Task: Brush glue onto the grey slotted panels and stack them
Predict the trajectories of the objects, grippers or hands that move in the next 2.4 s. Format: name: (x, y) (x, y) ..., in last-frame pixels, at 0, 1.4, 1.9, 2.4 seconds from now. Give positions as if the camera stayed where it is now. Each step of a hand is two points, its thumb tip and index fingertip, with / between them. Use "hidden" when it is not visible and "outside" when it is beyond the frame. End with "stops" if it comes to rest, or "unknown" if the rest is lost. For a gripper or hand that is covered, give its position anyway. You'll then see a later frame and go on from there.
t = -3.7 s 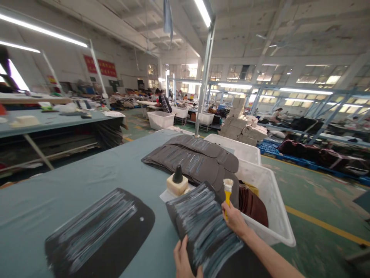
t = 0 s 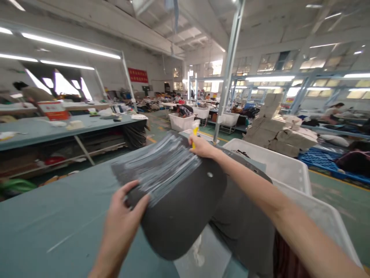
yellow-handled glue brush: (194, 137) hidden hidden outside
large glue-streaked grey panel with hole: (171, 185) (91, 245) stops

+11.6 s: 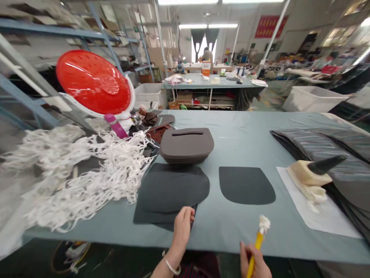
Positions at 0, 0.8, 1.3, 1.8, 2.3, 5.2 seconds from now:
yellow-handled glue brush: (258, 243) (244, 165) (178, 132) (171, 122) (221, 133) (211, 136)
grey slotted panel: (187, 143) (187, 143) (187, 143) (187, 143) (187, 143) (195, 136)
dark green fabric piece: (171, 193) (166, 180) stops
left hand: (191, 207)/(194, 213) (191, 164)/(185, 159) (189, 151)/(189, 145) (187, 150)/(187, 144) (192, 150)/(190, 144) (196, 127)/(198, 128)
right hand: (241, 247)/(243, 250) (242, 164)/(240, 163) (177, 131)/(177, 133) (169, 119)/(170, 122) (220, 130)/(220, 135) (207, 134)/(207, 136)

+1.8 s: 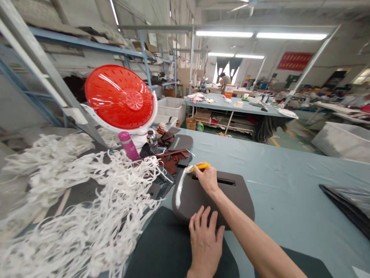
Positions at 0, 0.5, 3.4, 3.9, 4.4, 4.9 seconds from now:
yellow-handled glue brush: (198, 168) (277, 206) (262, 209) (338, 261) outside outside
grey slotted panel: (213, 198) (213, 198) (232, 197) outside outside outside
left hand: (220, 227)/(219, 212) (228, 229)/(224, 213) (248, 203)/(248, 201) outside/(303, 259) outside outside/(266, 261)
right hand: (197, 164)/(197, 166) (277, 201)/(273, 206) (257, 206)/(252, 204) (333, 251)/(319, 246) outside outside

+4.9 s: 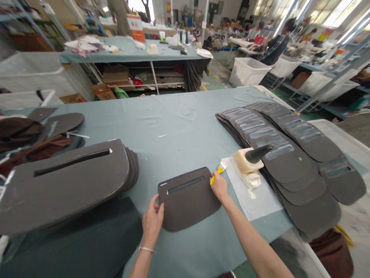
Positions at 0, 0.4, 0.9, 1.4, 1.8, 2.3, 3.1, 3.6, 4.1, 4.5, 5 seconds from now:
yellow-handled glue brush: (217, 174) (217, 174) (217, 173) (216, 174) (218, 173) (221, 166) (172, 198) (221, 177) (218, 174) (112, 164) outside
grey slotted panel: (188, 199) (190, 198) (189, 199) (188, 198) (190, 197) (184, 170) stops
dark green fabric piece: (75, 243) (75, 243) (75, 243) (75, 243) (75, 243) (68, 274) (139, 237) (193, 203) (188, 205) (122, 222) (122, 222)
left hand: (162, 205)/(158, 196) (160, 205)/(158, 196) (161, 205)/(159, 196) (161, 205)/(159, 196) (161, 203)/(159, 194) (136, 212)/(128, 205) (102, 245)/(95, 245) (169, 206)/(161, 198) (163, 208)/(162, 211) (102, 233)/(113, 234) (49, 222)/(50, 208)
right hand: (212, 179)/(213, 177) (210, 178)/(213, 177) (211, 178)/(212, 177) (212, 179)/(213, 177) (212, 178)/(213, 177) (211, 170)/(214, 167) (170, 209)/(167, 209) (219, 186)/(214, 181) (212, 178)/(213, 175) (98, 166)/(111, 158) outside

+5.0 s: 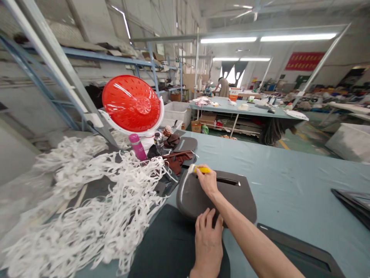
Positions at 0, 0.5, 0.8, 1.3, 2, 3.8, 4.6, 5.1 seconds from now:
yellow-handled glue brush: (199, 170) (262, 181) (285, 230) (227, 234) (254, 192) hidden outside outside
grey slotted panel: (216, 196) (216, 196) (216, 196) (216, 196) (216, 196) outside outside outside
left hand: (218, 226)/(221, 215) (221, 226)/(224, 215) (223, 229)/(226, 217) (191, 197)/(194, 191) (214, 208)/(216, 198) (318, 274)/(306, 258) outside/(266, 275) outside/(272, 276)
right hand: (195, 171)/(193, 172) (264, 179)/(260, 180) (288, 222)/(285, 228) (226, 233)/(222, 231) (249, 185)/(247, 187) unknown

